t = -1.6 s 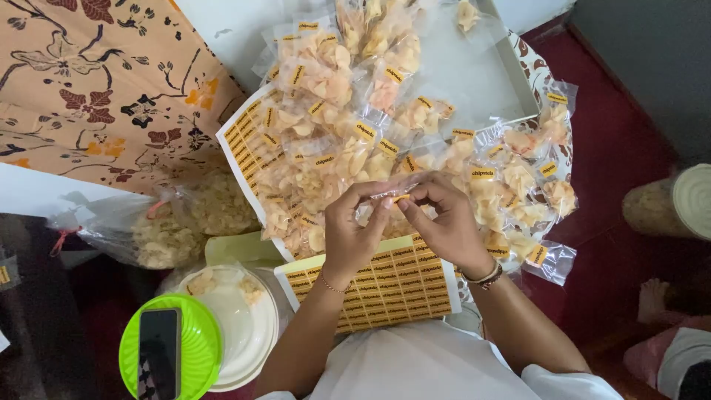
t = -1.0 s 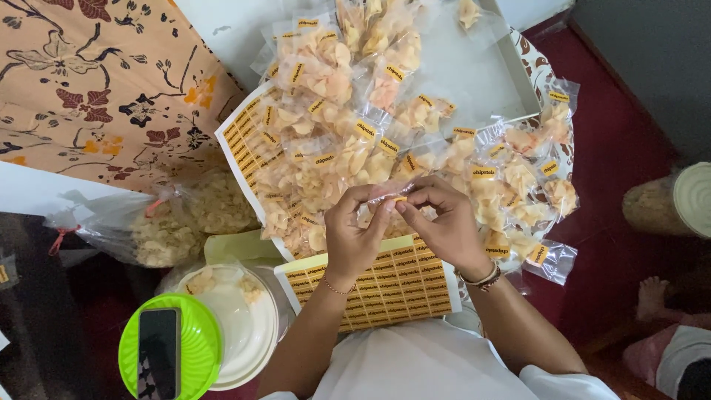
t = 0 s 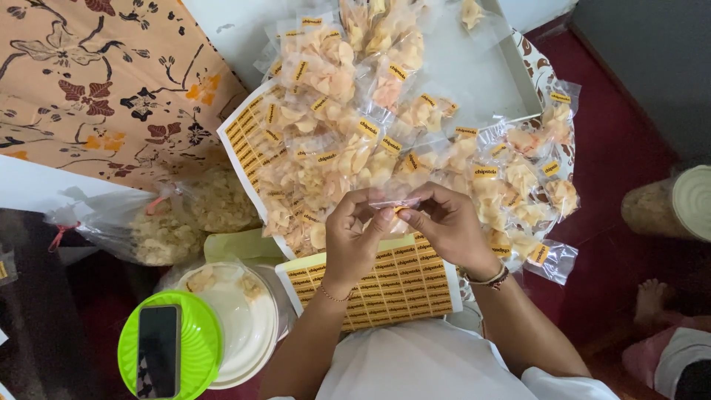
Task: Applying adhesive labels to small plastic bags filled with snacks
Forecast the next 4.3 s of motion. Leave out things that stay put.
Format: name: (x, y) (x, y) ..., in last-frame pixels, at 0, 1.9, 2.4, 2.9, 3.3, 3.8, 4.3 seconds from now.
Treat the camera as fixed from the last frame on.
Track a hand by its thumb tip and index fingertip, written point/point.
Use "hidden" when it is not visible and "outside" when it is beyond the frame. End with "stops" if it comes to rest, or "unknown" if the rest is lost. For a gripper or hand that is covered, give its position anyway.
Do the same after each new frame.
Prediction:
small clear bag of chips: (392, 207) (383, 183) stops
small clear bag of pale chips: (473, 14) (473, 14) (473, 14) (473, 14) (473, 14) (473, 14) (496, 51)
left hand: (388, 212)/(382, 196) (399, 249)/(401, 238) (431, 249)/(423, 227) (432, 241)/(424, 239) (430, 252)/(424, 246) (423, 243)/(410, 247) (426, 238)/(416, 243)

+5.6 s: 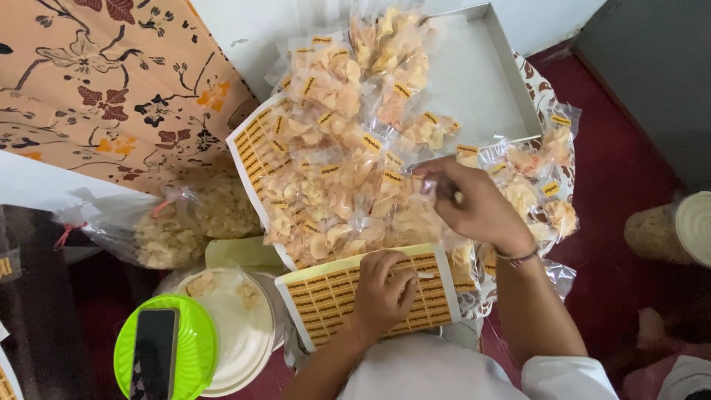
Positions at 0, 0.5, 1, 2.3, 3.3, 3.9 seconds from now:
small clear bag of pale chips: (420, 200) (410, 233) stops
sheet of yellow labels: (369, 296) (372, 297) (393, 311) stops
labeled clear bag of chips: (551, 276) (551, 276) (551, 276) (551, 276) (560, 243) (526, 181)
yellow chipstela label: (425, 274) (404, 280) (424, 291) (414, 295) (418, 289) (412, 290)
left hand: (414, 276)/(413, 276) (392, 282)/(392, 282) (411, 289)/(411, 290) (402, 293)/(404, 296) (409, 291)/(409, 290) (402, 288)/(402, 288)
right hand: (439, 194)/(413, 175) (433, 209)/(427, 188) (443, 271)/(444, 259) (475, 259)/(478, 244) (571, 245)/(579, 252) (514, 205)/(550, 181)

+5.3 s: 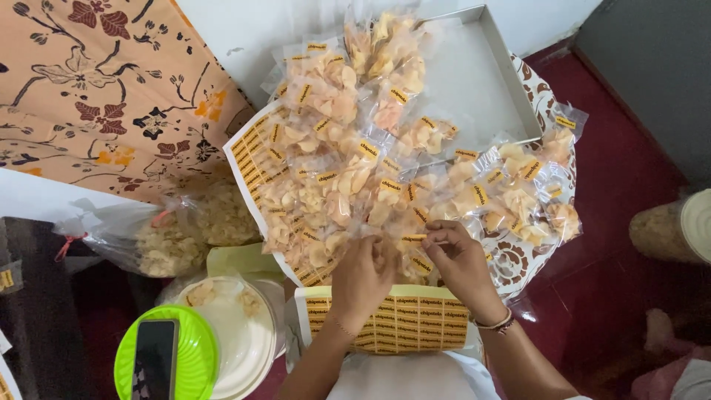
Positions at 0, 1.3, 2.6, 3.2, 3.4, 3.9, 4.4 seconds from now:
small clear bag of pale chips: (402, 247) (413, 263) (401, 239) stops
yellow chipstela label: (412, 238) (415, 247) (401, 227) stops
left hand: (390, 254)/(378, 240) (419, 260)/(418, 240) (398, 241)/(402, 225) (400, 237)/(405, 225) (396, 238)/(401, 229) stops
right hand: (424, 243)/(424, 244) (430, 244)/(418, 249) (423, 224)/(413, 240) (423, 224)/(409, 232) stops

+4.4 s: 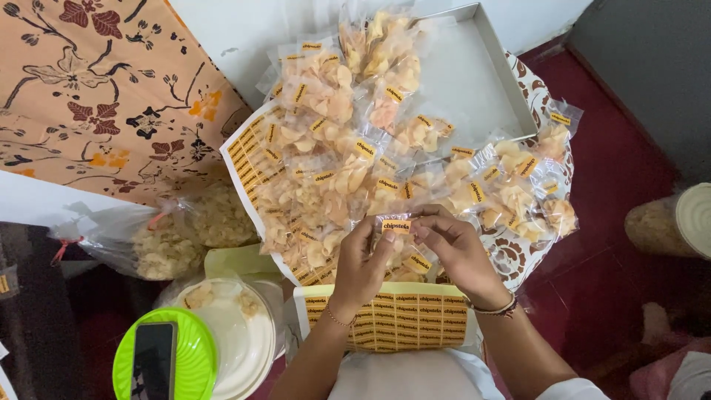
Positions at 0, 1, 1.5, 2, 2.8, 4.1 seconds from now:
small clear bag of pale chips: (396, 238) (393, 221) (399, 219) (402, 221) (378, 235) (388, 243)
yellow chipstela label: (396, 226) (397, 231) (399, 229) (404, 235) (401, 240) (399, 240)
left hand: (389, 234)/(397, 233) (384, 234)/(382, 212) (391, 235)/(387, 215) (389, 234)/(385, 216) (387, 241)/(381, 231) (405, 255)/(392, 223)
right hand: (420, 228)/(407, 230) (412, 246)/(402, 239) (403, 241)/(413, 231) (405, 239)/(421, 227) (412, 246)/(421, 222) (409, 252)/(420, 217)

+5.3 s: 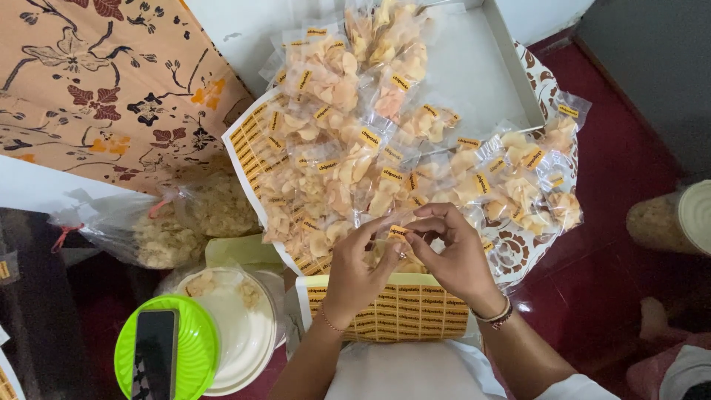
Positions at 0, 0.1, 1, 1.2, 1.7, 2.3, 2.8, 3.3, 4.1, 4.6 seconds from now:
small clear bag of pale chips: (393, 233) (393, 234) (399, 220) (397, 216) (396, 217) (395, 220) (392, 226) (391, 227) (387, 220) (387, 221)
yellow chipstela label: (399, 231) (399, 231) (395, 200) (395, 199) (395, 198) (395, 203) (389, 211) (392, 211) hidden hidden
left hand: (401, 240)/(396, 212) (399, 239)/(395, 212) (393, 208)/(389, 194) (393, 207)/(388, 194) (392, 206)/(390, 195) (390, 214)/(391, 205) (380, 216)/(386, 213) (378, 210)/(386, 219) (383, 213)/(382, 203) (383, 217)/(383, 205)
right hand: (408, 238)/(418, 213) (408, 238)/(417, 212) (416, 230)/(419, 192) (414, 228)/(415, 196) (413, 223)/(399, 206) (413, 233)/(399, 213) (409, 244)/(396, 216) (408, 246)/(396, 217) (416, 271)/(410, 203) (412, 273)/(413, 204)

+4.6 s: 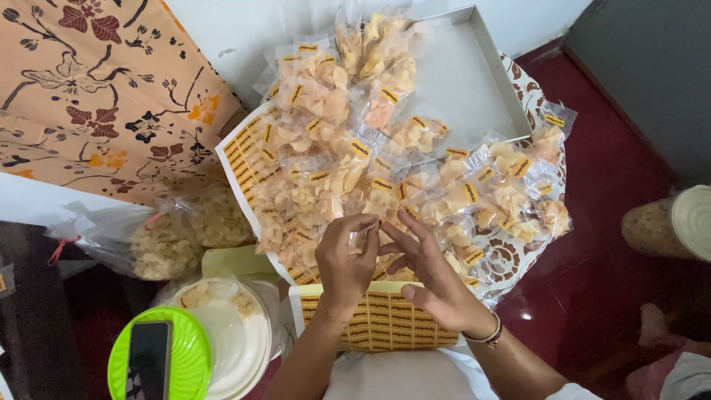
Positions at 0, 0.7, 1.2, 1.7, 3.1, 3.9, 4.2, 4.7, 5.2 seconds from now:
small clear bag of pale chips: (377, 231) (375, 228) (377, 228) (378, 229) (383, 253) (392, 263) (459, 222) (489, 173) (489, 173)
yellow chipstela label: hidden hidden hidden hidden (382, 245) (392, 248) (461, 210) (501, 163) hidden
left hand: (373, 227)/(373, 216) (377, 231)/(376, 221) (377, 231)/(374, 222) (379, 231)/(374, 224) (389, 254)/(379, 227) (379, 256)/(379, 236) (357, 263)/(360, 241) (331, 272)/(333, 256) (329, 270)/(333, 257)
right hand: (400, 283)/(401, 215) (388, 291)/(400, 218) (380, 294)/(396, 218) (373, 291)/(394, 216) (395, 248)/(394, 242) (405, 241)/(407, 248) (478, 213)/(471, 213) (513, 138)/(529, 117) (441, 65)/(447, 52)

